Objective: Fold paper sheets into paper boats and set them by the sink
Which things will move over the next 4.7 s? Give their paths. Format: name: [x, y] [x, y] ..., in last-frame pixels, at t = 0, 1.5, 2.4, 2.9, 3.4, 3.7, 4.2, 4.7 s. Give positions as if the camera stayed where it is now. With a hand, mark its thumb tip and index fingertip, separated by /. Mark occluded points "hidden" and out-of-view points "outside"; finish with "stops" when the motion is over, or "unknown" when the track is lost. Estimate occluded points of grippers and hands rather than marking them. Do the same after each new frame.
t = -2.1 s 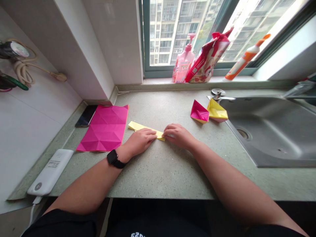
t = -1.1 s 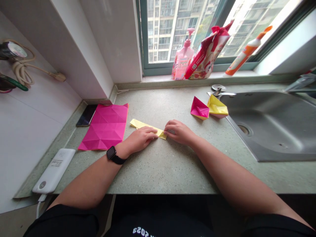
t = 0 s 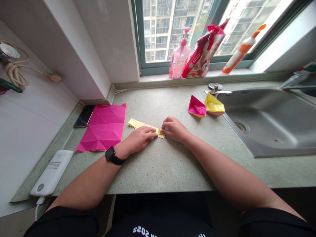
yellow folded paper sheet: [147, 126] [147, 126] [146, 126] [149, 130] [148, 131] [148, 129] [152, 124] [155, 123]
left hand: [152, 138]/[159, 138] [154, 138]/[158, 139] [160, 142]/[162, 135] [147, 136]/[148, 137] [142, 132]/[143, 134] [142, 133]/[143, 133] [150, 137]/[152, 130] [148, 136]/[149, 131]
right hand: [160, 131]/[162, 132] [158, 133]/[158, 123] [162, 131]/[162, 121] [162, 131]/[162, 122] [157, 134]/[159, 121] [158, 129]/[157, 119] [157, 137]/[154, 136] [163, 129]/[160, 130]

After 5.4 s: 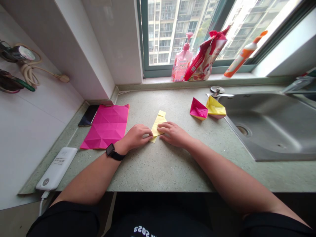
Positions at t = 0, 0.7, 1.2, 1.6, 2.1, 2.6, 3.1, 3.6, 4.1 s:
left hand: [152, 137]/[152, 139] [151, 133]/[155, 128] [151, 133]/[155, 129] [150, 133]/[155, 130] [149, 137]/[155, 138] [143, 139]/[148, 143] [149, 134]/[152, 134] [149, 136]/[150, 136] [148, 137]/[150, 135]
right hand: [160, 137]/[155, 132] [161, 136]/[156, 132] [161, 136]/[155, 133] [160, 138]/[154, 138] [160, 138]/[154, 138] [159, 138]/[155, 139] [159, 138]/[155, 138] [155, 143]/[150, 139] [159, 139]/[157, 137]

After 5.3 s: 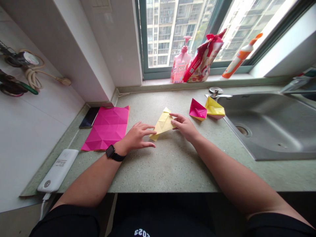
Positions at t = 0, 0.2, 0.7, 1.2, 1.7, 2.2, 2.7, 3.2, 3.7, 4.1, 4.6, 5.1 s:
yellow folded paper sheet: [162, 124] [163, 123] [160, 125] [155, 120] [157, 124] [158, 126] [159, 127] [159, 126] [161, 126] stops
left hand: [154, 146]/[157, 135] [152, 136]/[156, 130] [149, 127]/[150, 127] [139, 116]/[138, 118] [152, 134]/[155, 126] [157, 147]/[158, 139] [156, 147]/[157, 135] [154, 139]/[154, 140] [154, 137]/[153, 140] [153, 134]/[150, 137] stops
right hand: [170, 122]/[167, 116] [171, 120]/[169, 116] [173, 128]/[167, 118] [166, 128]/[166, 130] [164, 129]/[160, 124] [166, 130]/[160, 125] [166, 132]/[163, 134] [164, 132]/[163, 134] [162, 138]/[158, 139] [162, 137]/[158, 137] [161, 138]/[157, 138] [160, 140]/[155, 140]

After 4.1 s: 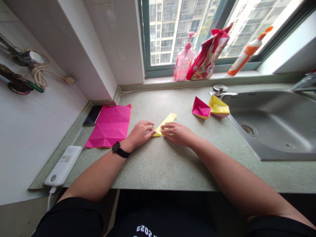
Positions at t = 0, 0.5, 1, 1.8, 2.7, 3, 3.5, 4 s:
yellow folded paper sheet: [164, 124] [164, 123] [164, 123] [165, 123] [165, 123] [165, 123] [164, 125] [168, 130]
left hand: [155, 132]/[152, 135] [155, 132]/[151, 135] [155, 133]/[151, 134] [154, 140]/[156, 140] [147, 137]/[154, 139] [147, 137]/[152, 139] [150, 135]/[153, 136] [152, 133]/[155, 136]
right hand: [164, 136]/[160, 136] [163, 136]/[159, 137] [162, 139]/[157, 139] [162, 139]/[158, 139] [162, 140]/[158, 139] [159, 142]/[154, 138] [162, 138]/[160, 138] [184, 122]/[174, 114]

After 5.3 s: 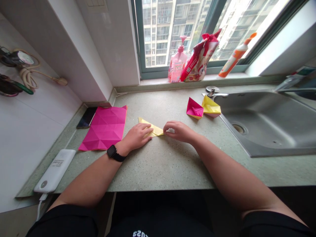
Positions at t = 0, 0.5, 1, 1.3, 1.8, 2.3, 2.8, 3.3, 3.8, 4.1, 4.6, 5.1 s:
left hand: [151, 136]/[154, 131] [150, 136]/[158, 136] [150, 138]/[158, 137] [150, 138]/[158, 138] [152, 138]/[158, 138] [154, 141]/[159, 137] [155, 143]/[160, 138] [162, 147]/[163, 137] [159, 142]/[158, 140] stops
right hand: [165, 133]/[164, 135] [162, 135]/[159, 137] [162, 136]/[162, 138] [163, 135]/[165, 138] [163, 132]/[165, 136] [163, 132]/[165, 134] [164, 132]/[165, 134] [164, 131]/[162, 129] [164, 134]/[162, 126] [161, 134]/[160, 126] [161, 135]/[160, 123] [164, 130]/[163, 120]

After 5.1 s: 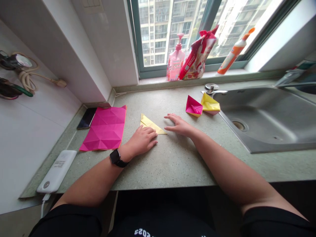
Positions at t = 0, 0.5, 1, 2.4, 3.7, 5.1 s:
yellow folded paper sheet: [151, 125] [151, 124] [151, 125] [157, 131] [157, 127] [154, 129]
left hand: [157, 142]/[157, 139] [163, 145]/[163, 135] [158, 141]/[156, 140] [151, 137]/[149, 135] [156, 135]/[151, 119] [147, 125]/[149, 121]
right hand: [164, 129]/[162, 119] [164, 132]/[162, 120] [163, 131]/[161, 121] [167, 117]/[164, 117] [161, 126]/[167, 107] [162, 127]/[158, 121]

